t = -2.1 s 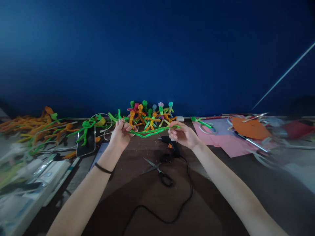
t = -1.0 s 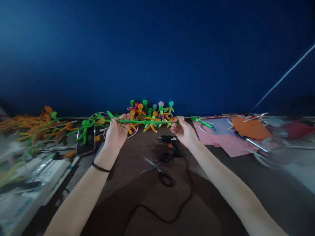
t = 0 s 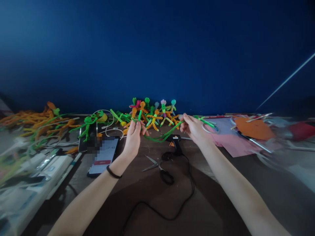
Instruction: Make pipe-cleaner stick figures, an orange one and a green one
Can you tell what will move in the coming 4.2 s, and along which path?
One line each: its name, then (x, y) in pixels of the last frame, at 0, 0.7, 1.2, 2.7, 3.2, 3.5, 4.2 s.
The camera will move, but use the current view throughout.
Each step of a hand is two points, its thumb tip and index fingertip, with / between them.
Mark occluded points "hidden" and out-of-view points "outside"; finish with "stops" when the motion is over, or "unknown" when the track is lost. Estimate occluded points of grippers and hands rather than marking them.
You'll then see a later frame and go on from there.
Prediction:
twisted green pipe cleaners: (158, 140) (161, 156) (162, 158) (154, 141) (145, 134) (144, 131) (153, 126)
left hand: (141, 123)/(144, 126) (157, 136)/(159, 136) (162, 138)/(164, 141) (146, 124)/(147, 124) (133, 119)/(134, 119) (128, 119)/(128, 115) (131, 119)/(132, 113)
right hand: (184, 114)/(182, 120) (166, 129)/(164, 132) (163, 134)/(163, 135) (161, 133)/(160, 135) (158, 142)/(154, 148) (161, 139)/(157, 145) (165, 133)/(163, 138)

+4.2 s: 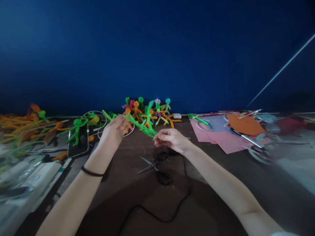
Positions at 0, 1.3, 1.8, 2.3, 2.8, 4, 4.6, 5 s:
twisted green pipe cleaners: (145, 128) (150, 138) (151, 142) (152, 143) (152, 143) (151, 134) (153, 138) (156, 143)
left hand: (122, 121)/(123, 115) (147, 141)/(149, 145) (149, 144)/(150, 150) (146, 143)/(145, 152) (148, 144)/(147, 151) (150, 136)/(152, 135) (148, 140)/(151, 135) (148, 139)/(148, 135)
right hand: (157, 135)/(156, 140) (154, 141)/(150, 138) (155, 145)/(149, 142) (154, 146)/(151, 145) (154, 145)/(155, 148) (155, 134)/(156, 134) (153, 137)/(154, 138) (153, 138)/(150, 139)

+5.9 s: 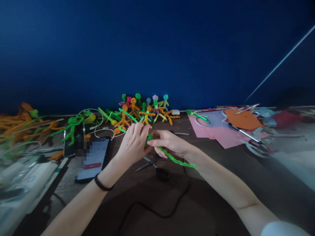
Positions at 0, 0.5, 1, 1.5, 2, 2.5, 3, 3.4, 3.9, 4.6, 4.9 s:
twisted green pipe cleaners: (152, 140) (153, 136) (154, 135) (156, 135) (156, 131) (156, 134) (155, 136) (155, 138) (154, 141) (143, 152) (146, 155)
left hand: (149, 140)/(149, 129) (151, 138)/(148, 136) (144, 133)/(145, 136) (150, 137)/(150, 134) (148, 140)/(158, 136) (147, 138)/(155, 134) (148, 137)/(153, 137) (151, 140)/(152, 143) (153, 141)/(151, 148) (152, 137)/(150, 141) (151, 136)/(153, 137)
right hand: (149, 143)/(150, 142) (155, 139)/(158, 140) (156, 136)/(158, 139) (156, 136)/(159, 140) (159, 131)/(162, 135) (156, 134)/(160, 139) (156, 137)/(160, 141) (155, 140)/(160, 144) (157, 144)/(157, 148) (157, 135)/(156, 138) (156, 135)/(154, 135)

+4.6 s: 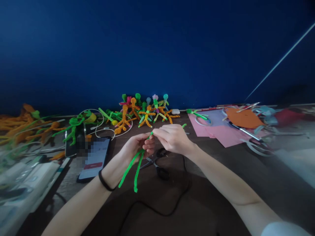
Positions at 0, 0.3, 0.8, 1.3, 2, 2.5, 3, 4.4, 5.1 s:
twisted green pipe cleaners: (143, 151) (146, 154) (148, 154) (144, 155) (149, 143) (151, 144) (149, 141) (138, 133) (145, 138)
left hand: (152, 136)/(150, 140) (151, 135)/(153, 136) (151, 137)/(148, 140) (152, 137)/(152, 138) (150, 132)/(151, 131) (148, 129)/(147, 133) (144, 127)/(143, 130) (136, 122)/(135, 127) (140, 125)/(138, 129)
right hand: (157, 135)/(156, 138) (156, 134)/(154, 134) (155, 136)/(152, 136) (155, 135)/(154, 137) (154, 135)/(146, 128) (154, 138)/(144, 125) (154, 141)/(143, 124) (148, 135)/(153, 142) (143, 145)/(145, 152)

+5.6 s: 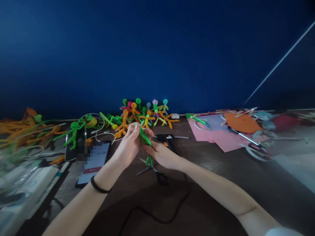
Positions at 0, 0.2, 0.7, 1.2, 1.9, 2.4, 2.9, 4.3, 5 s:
twisted green pipe cleaners: (148, 142) (146, 143) (140, 152) (140, 153) (139, 154) (139, 162) (146, 180) (144, 157) (142, 171)
left hand: (138, 126)/(140, 128) (136, 125)/(138, 131) (133, 130)/(132, 134) (135, 130)/(134, 134) (134, 130)/(133, 133) (136, 131)/(134, 136) (149, 141)/(148, 149) (143, 138)/(146, 137) (145, 142)/(144, 148)
right hand: (145, 147)/(145, 151) (143, 147)/(146, 154) (137, 154)/(138, 167) (140, 155)/(145, 170) (144, 158)/(148, 176) (142, 169)/(147, 189) (141, 192)/(143, 210) (144, 166)/(149, 185) (141, 177)/(146, 195)

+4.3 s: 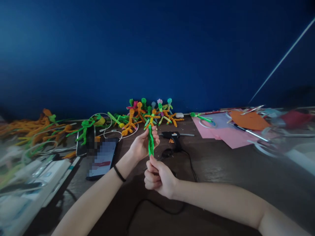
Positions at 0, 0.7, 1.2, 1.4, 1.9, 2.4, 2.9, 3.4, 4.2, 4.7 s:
twisted green pipe cleaners: (151, 147) (149, 161) (150, 167) (150, 165) (147, 166) (148, 171) (153, 162) (154, 163) (153, 165) (147, 168)
left hand: (150, 130)/(153, 128) (151, 134)/(151, 139) (154, 136)/(154, 142) (152, 138)/(151, 141) (146, 136)/(145, 140) (158, 140)/(157, 146) (158, 142)/(161, 144) (159, 141)/(158, 145) (155, 143)/(155, 144) (146, 155)/(146, 157)
right hand: (151, 154)/(157, 173) (148, 165)/(154, 183) (147, 172)/(153, 190) (148, 172)/(154, 191) (146, 172)/(151, 192) (146, 172)/(142, 180) (149, 165)/(151, 178) (151, 165)/(152, 179) (150, 167)/(151, 181) (145, 178)/(147, 191)

